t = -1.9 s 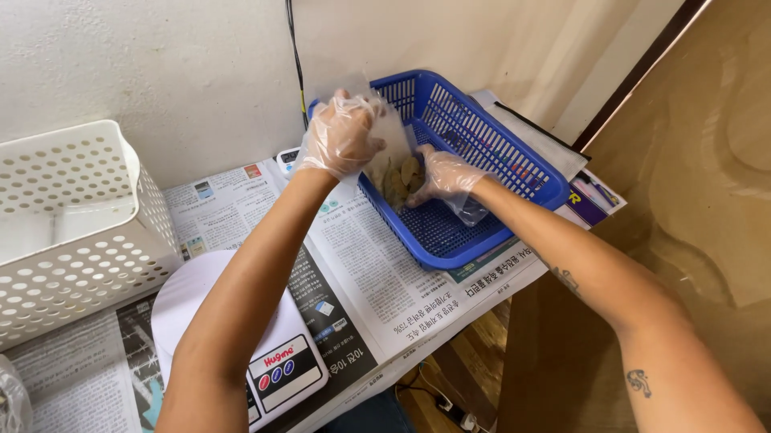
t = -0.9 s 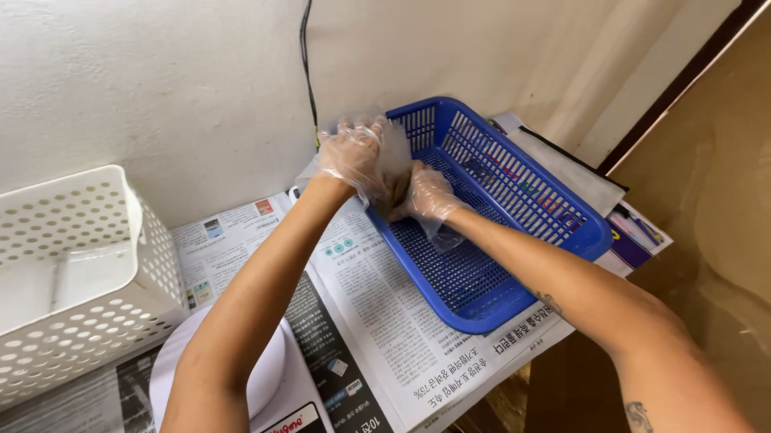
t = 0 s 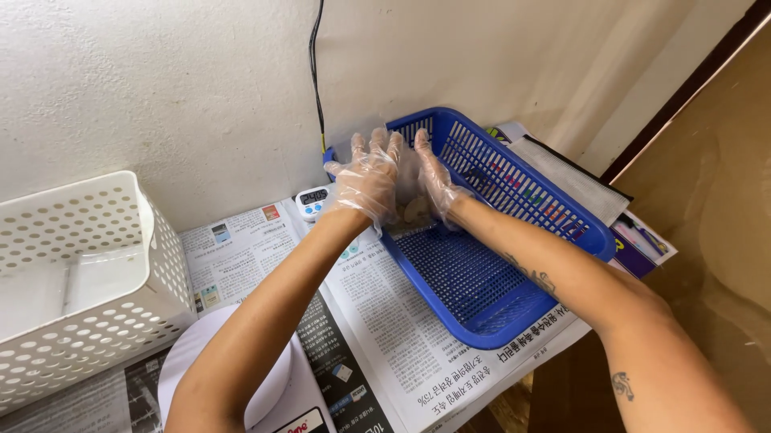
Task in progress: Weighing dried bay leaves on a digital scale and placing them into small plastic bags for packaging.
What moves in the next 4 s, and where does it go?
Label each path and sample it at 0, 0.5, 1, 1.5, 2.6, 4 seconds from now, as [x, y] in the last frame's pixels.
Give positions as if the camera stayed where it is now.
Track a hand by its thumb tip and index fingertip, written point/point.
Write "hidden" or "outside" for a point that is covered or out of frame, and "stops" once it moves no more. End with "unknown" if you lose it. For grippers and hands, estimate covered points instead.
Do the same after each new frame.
small clear pouch filled with bay leaves: [407, 190] [414, 204] [413, 208] [362, 235] stops
left hand: [390, 222]/[394, 137] [409, 203]/[388, 136] [392, 212]/[405, 163] [238, 306]/[251, 291] outside [31, 300]/[28, 285]
right hand: [464, 133]/[415, 158] [451, 104]/[426, 130] [437, 247]/[436, 196] [399, 268]/[400, 199] [63, 286]/[74, 268] [92, 328]/[81, 315]

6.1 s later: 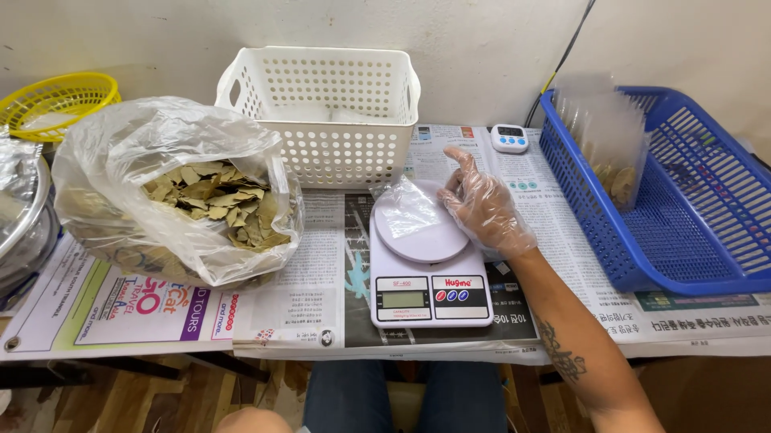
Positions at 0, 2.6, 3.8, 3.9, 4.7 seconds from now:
small clear plastic bag: [411, 210] [410, 211] [406, 204] [415, 206] [438, 170]
right hand: [444, 194]/[447, 150] [438, 195]/[440, 153] [439, 183]/[445, 143] [449, 164]/[451, 138] [465, 150]/[472, 155]

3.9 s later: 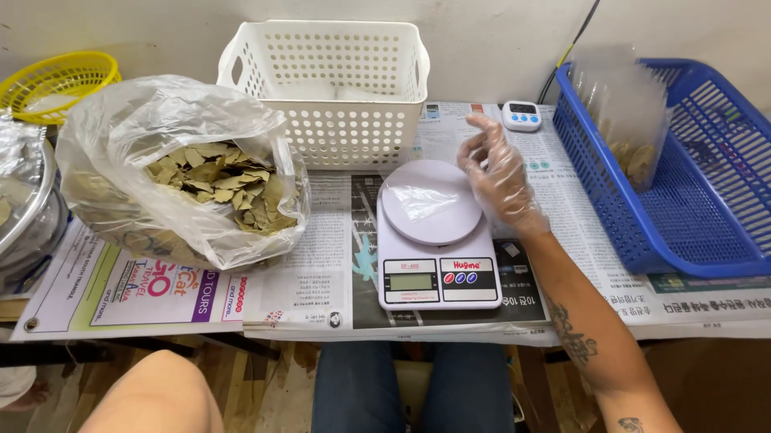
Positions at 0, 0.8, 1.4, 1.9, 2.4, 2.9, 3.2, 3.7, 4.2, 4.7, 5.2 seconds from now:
small clear plastic bag: [426, 195] [450, 156] [433, 179] [426, 194] [426, 186] [428, 185] [427, 187] [426, 176] [405, 183] [425, 188] [416, 191]
right hand: [462, 150]/[465, 122] [479, 135]/[487, 140] [455, 155]/[466, 143] [430, 170]/[429, 175] [445, 161]/[468, 131] [445, 168]/[456, 160] [435, 171]/[445, 168] [447, 161]/[456, 166] [496, 154]/[415, 147] [528, 148]/[423, 139] [510, 144]/[411, 148]

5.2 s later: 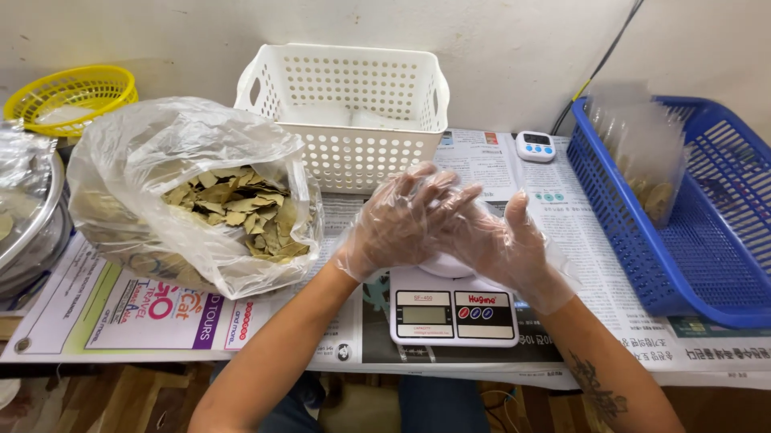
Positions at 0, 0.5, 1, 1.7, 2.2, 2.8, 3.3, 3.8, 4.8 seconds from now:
small clear plastic bag: [428, 223] [356, 244] [390, 249] [364, 259] [379, 255] [379, 252] [396, 249] [389, 245] [390, 256]
large plastic bag of bay leaves: [199, 195] [199, 195] [199, 195] [199, 195] [199, 195] [199, 195] [199, 195] [199, 195] [224, 210]
left hand: [439, 220]/[476, 185] [323, 240]/[337, 244] [325, 262]/[332, 290] [332, 278]/[320, 283] [298, 244]/[322, 262] [311, 231]/[284, 231] [338, 234]/[338, 201] [325, 253]/[312, 217] [375, 245]/[350, 179]
right hand: [529, 183]/[425, 179] [350, 211]/[336, 197] [269, 229]/[235, 222] [276, 244]/[269, 245] [280, 242]/[292, 243] [311, 198]/[298, 182] [300, 218]/[289, 214] [250, 196]/[255, 209] [295, 199]/[285, 191]

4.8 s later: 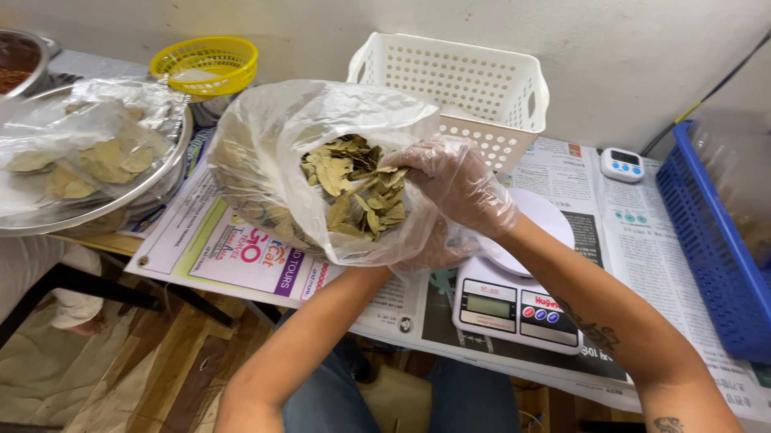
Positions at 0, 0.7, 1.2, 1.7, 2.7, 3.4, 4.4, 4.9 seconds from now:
small clear plastic bag: [458, 244] [480, 211] [487, 202] [478, 207] [498, 211] [497, 211] [488, 196] [488, 197]
handful of dried bay leaves: [388, 180] [587, 167] [567, 187] [554, 211] [557, 194] [552, 202] [536, 234] [524, 227]
large plastic bag of bay leaves: [328, 171] [308, 174] stops
left hand: [444, 231]/[434, 164] [502, 212]/[462, 173] [488, 214]/[478, 159] [498, 218]/[472, 158] [525, 238]/[502, 171] [527, 241]/[504, 175] [512, 215]/[493, 149] [509, 216]/[494, 145]
right hand: [396, 169]/[388, 160] [574, 175]/[580, 166] [566, 197]/[570, 192] [547, 213]/[544, 208] [541, 207]/[544, 193] [532, 208]/[545, 201] [538, 227]/[553, 196] [503, 238]/[502, 200]

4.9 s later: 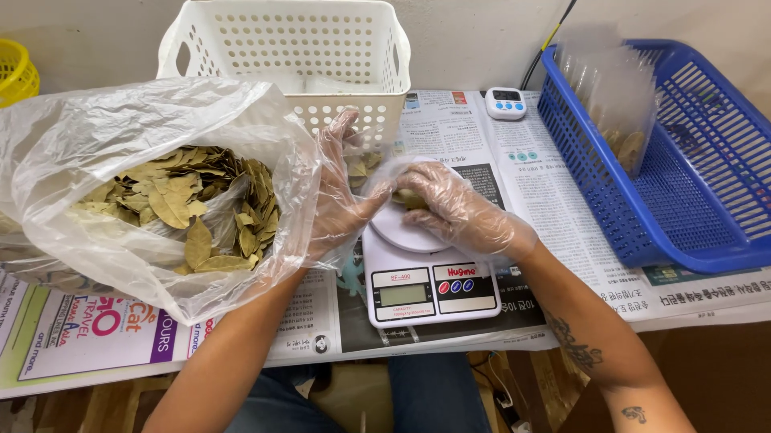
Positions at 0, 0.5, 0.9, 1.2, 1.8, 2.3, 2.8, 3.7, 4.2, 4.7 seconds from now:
small clear plastic bag: [371, 172] [373, 175] [389, 177] [397, 167] [391, 156] [386, 131] [383, 155] [393, 129] [397, 137] [390, 150]
left hand: [398, 187]/[361, 111] [405, 190]/[365, 115] [427, 200]/[363, 118] [377, 149]/[342, 110] [385, 164]/[368, 138] [380, 166]/[360, 137] [387, 164]/[376, 149] [390, 163]/[379, 155] [394, 169]/[373, 130] [403, 172]/[373, 124]
right hand: [395, 215]/[387, 171] [441, 196]/[423, 170] [413, 169]/[403, 169] [429, 139]/[403, 131] [392, 167]/[393, 134] [415, 96]/[431, 89] [394, 165]/[380, 154] [403, 99]/[387, 97] [399, 96]/[385, 95] [390, 177]/[363, 145]

